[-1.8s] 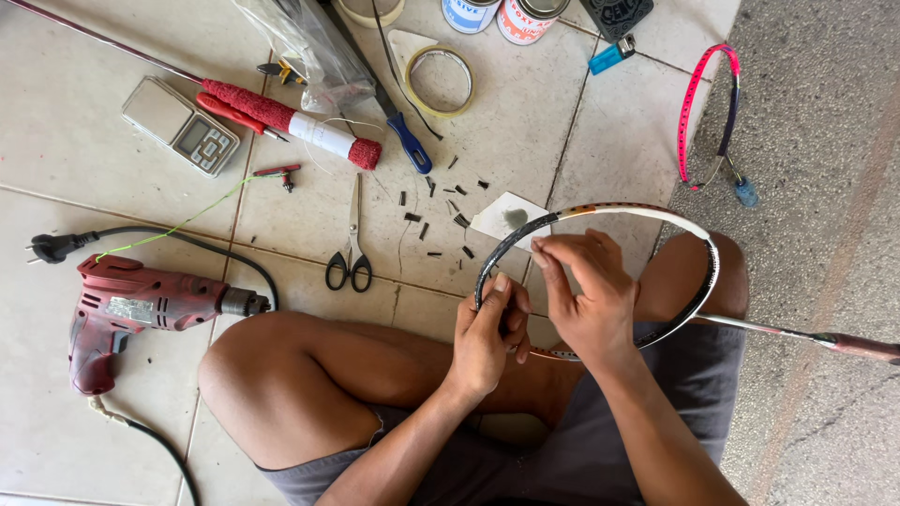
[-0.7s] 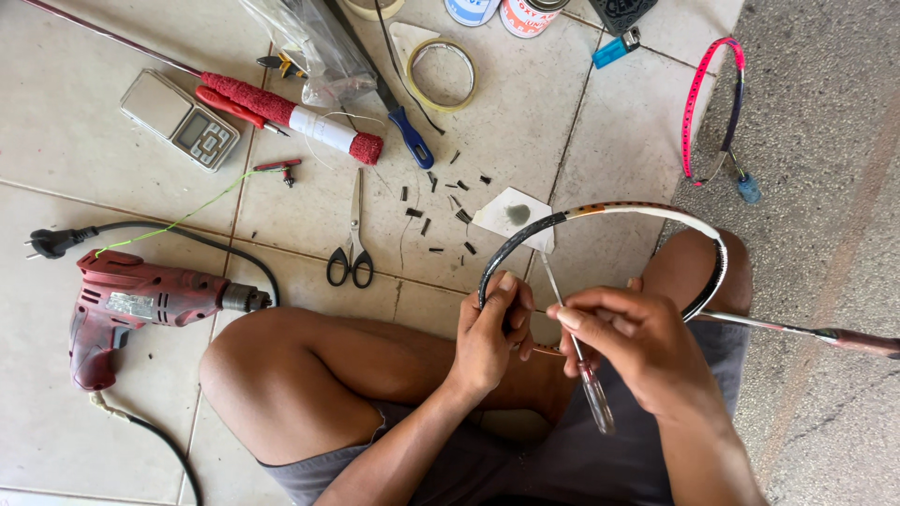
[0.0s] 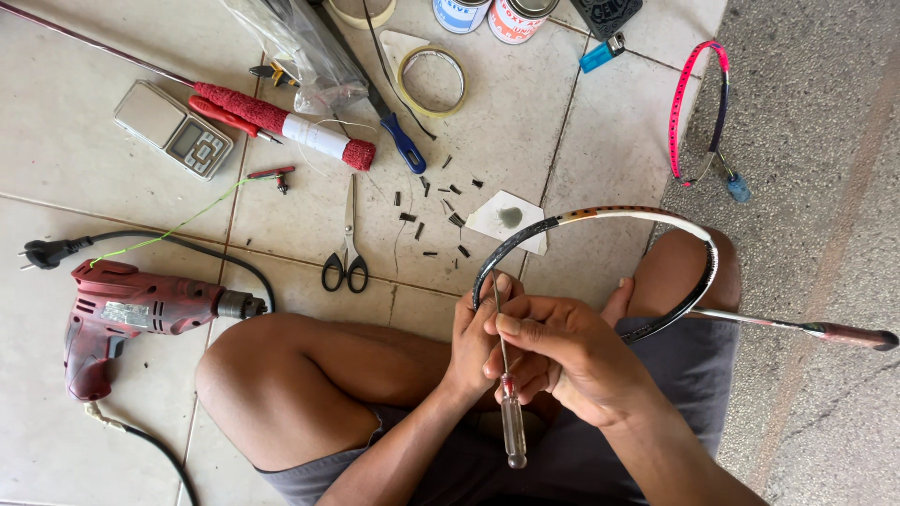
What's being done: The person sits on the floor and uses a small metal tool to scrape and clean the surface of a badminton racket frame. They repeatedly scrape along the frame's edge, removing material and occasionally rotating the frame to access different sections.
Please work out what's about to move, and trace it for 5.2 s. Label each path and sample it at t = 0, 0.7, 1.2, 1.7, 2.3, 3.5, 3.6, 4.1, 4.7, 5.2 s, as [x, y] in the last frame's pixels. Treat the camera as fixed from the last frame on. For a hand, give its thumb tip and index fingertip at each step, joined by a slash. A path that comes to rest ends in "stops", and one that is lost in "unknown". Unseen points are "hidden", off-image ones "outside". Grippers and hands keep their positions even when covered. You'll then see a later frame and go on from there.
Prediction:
black, orange and white badminton racket: [602, 282] [599, 282] [601, 283] [603, 287] [605, 290] [599, 270] [601, 262] [632, 250] [604, 250] [590, 237]
small screwdriver with clear handle: [506, 379] [527, 381] [577, 346] [570, 339] [562, 329] [677, 315] [640, 326] [604, 334] [576, 230] [480, 198]
left hand: [502, 278]/[502, 313] [504, 279]/[517, 311] [505, 282]/[523, 309] [506, 283]/[524, 313] [506, 283]/[528, 311] [517, 322]/[544, 298] [527, 334]/[555, 302] [532, 323]/[545, 305] [510, 304]/[519, 302] [493, 286]/[509, 275]
right hand: [506, 321]/[491, 332] [526, 326]/[519, 335] [562, 324]/[560, 330] [559, 323]/[553, 326] [552, 328]/[549, 328] [621, 336]/[637, 301] [594, 345]/[603, 323] [561, 344]/[572, 331] [568, 233]/[552, 226] [478, 199]/[465, 190]

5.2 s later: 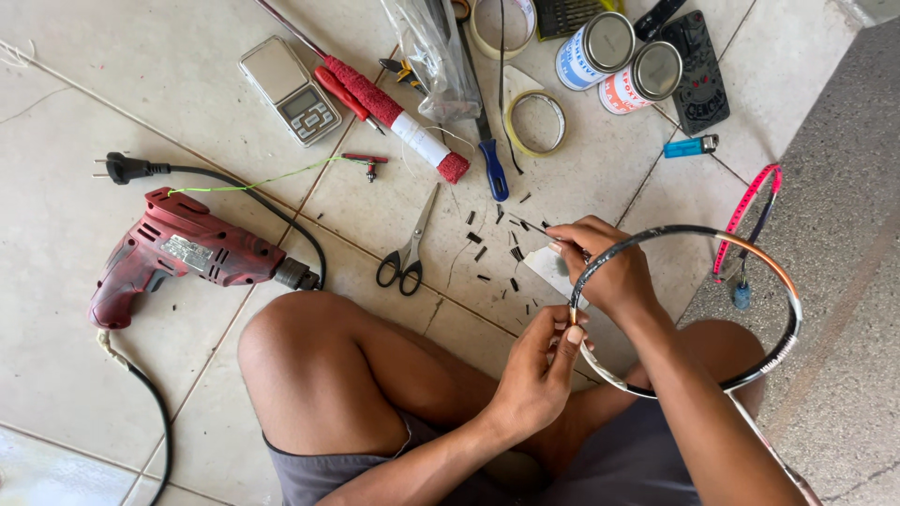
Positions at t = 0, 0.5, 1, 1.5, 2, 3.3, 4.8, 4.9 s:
black, orange and white badminton racket: [686, 312] [686, 314] [687, 319] [684, 312] [685, 312] [672, 326] [672, 336] [672, 336]
small screwdriver with clear handle: [562, 242] [553, 244] [552, 245] [559, 256] [567, 243] [666, 357] [659, 357] [659, 357]
small black patch strip: hidden hidden hidden hidden [514, 219] [609, 312] [601, 315] [601, 315]
left hand: [578, 330]/[587, 323] [574, 323]/[581, 323] [573, 325]/[581, 325] [577, 327]/[584, 329] [577, 325]/[586, 325] [583, 315]/[604, 315] [584, 317]/[600, 320] [587, 317]/[603, 324]
right hand: [560, 242]/[549, 231] [550, 240]/[537, 231] [548, 244]/[539, 237] [554, 253]/[543, 247] [562, 242]/[554, 238] [666, 359]/[652, 348] [655, 361]/[641, 350] [654, 359]/[640, 348]

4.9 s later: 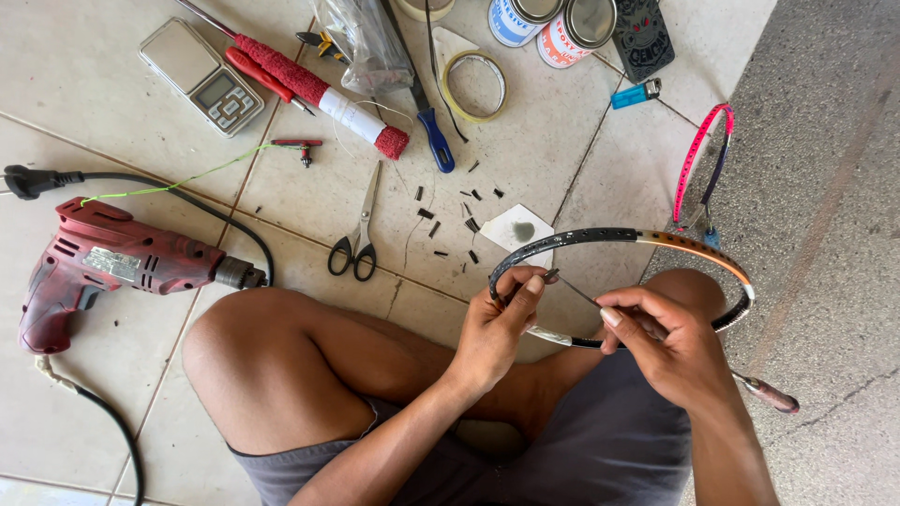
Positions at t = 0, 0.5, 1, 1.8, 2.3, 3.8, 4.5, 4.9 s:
black, orange and white badminton racket: [622, 290] [619, 290] [605, 277] [591, 277] [581, 281] [657, 352] [636, 357] [619, 353]
small screwdriver with clear handle: [613, 312] [619, 308] [637, 317] [584, 321] [603, 313] [666, 354] [614, 370] [597, 369]
small black patch strip: [553, 277] [564, 266] [579, 268] [522, 280] [560, 259] [642, 273] [573, 296] [555, 292]
left hand: [537, 281]/[555, 286] [531, 277]/[546, 289] [527, 282]/[546, 289] [532, 289]/[549, 304] [542, 305]/[549, 317] [607, 344]/[593, 360] [584, 351]/[549, 356] [577, 361]/[542, 356]
right hand: [608, 315]/[595, 305] [617, 313]/[608, 301] [630, 317]/[629, 305] [573, 316]/[578, 312] [596, 308]/[600, 302] [657, 352]/[675, 345] [613, 366]/[618, 367] [598, 354]/[598, 365]

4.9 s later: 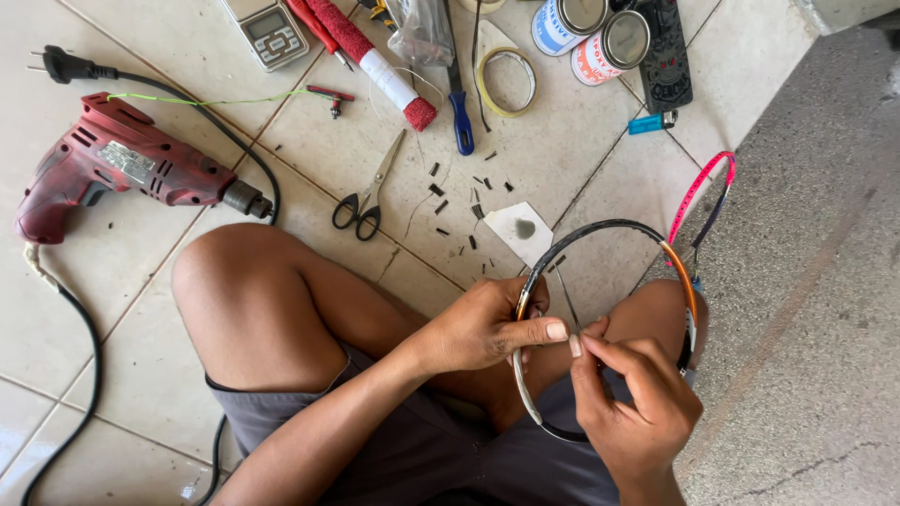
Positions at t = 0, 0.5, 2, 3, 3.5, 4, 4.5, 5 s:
black, orange and white badminton racket: [606, 332] [603, 332] [596, 323] [576, 287] [578, 286] [583, 299] [588, 315] [583, 313]
small screwdriver with clear handle: [584, 340] [573, 343] [754, 324] [554, 279] [550, 274] [587, 291] [633, 309] [579, 297]
left hand: [566, 332]/[531, 327] [564, 336]/[529, 328] [553, 314]/[521, 316] [522, 271]/[492, 279] [527, 271]/[493, 277] [532, 280]/[500, 284] [549, 307]/[505, 303] [545, 313]/[500, 309]
right hand: [586, 328]/[586, 336] [574, 328]/[574, 337] [751, 309]/[766, 312] [553, 279]/[549, 275] [554, 277]/[546, 273] [580, 272]/[580, 257] [632, 305]/[635, 303] [584, 291]/[577, 293]

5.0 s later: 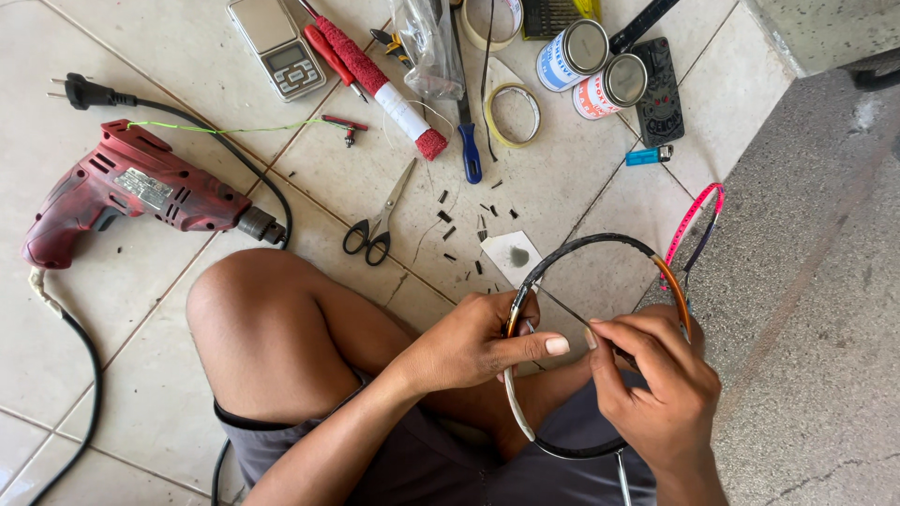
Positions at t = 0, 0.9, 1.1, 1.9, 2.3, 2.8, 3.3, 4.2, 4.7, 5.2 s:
small screwdriver with clear handle: [595, 330] [594, 326] [597, 331] [597, 317] [596, 313] [588, 314] [597, 314] [606, 322] [604, 319] [599, 304]
right hand: [599, 323]/[593, 326] [599, 320]/[592, 322] [605, 326]/[596, 328] [600, 316]/[595, 313] [592, 312]/[596, 310] [581, 310]/[583, 308] [593, 313]/[594, 312] [612, 322]/[601, 320] [610, 320]/[601, 317] [603, 308]/[593, 294]

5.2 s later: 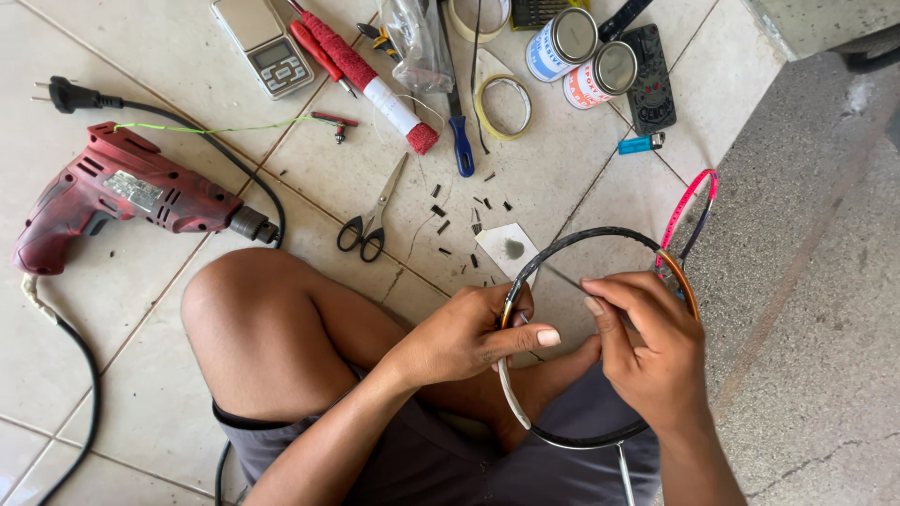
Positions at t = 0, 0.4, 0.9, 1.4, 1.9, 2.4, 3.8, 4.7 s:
small screwdriver with clear handle: [592, 294] [581, 293] [586, 290] [599, 308] [599, 320] [597, 317] [604, 311] [608, 309]
right hand: [596, 297]/[586, 284] [575, 287]/[570, 286] [580, 284]/[577, 284] [602, 307]/[592, 299] [607, 318]/[591, 312] [602, 318]/[586, 311] [614, 316]/[598, 304] [602, 307]/[602, 300]

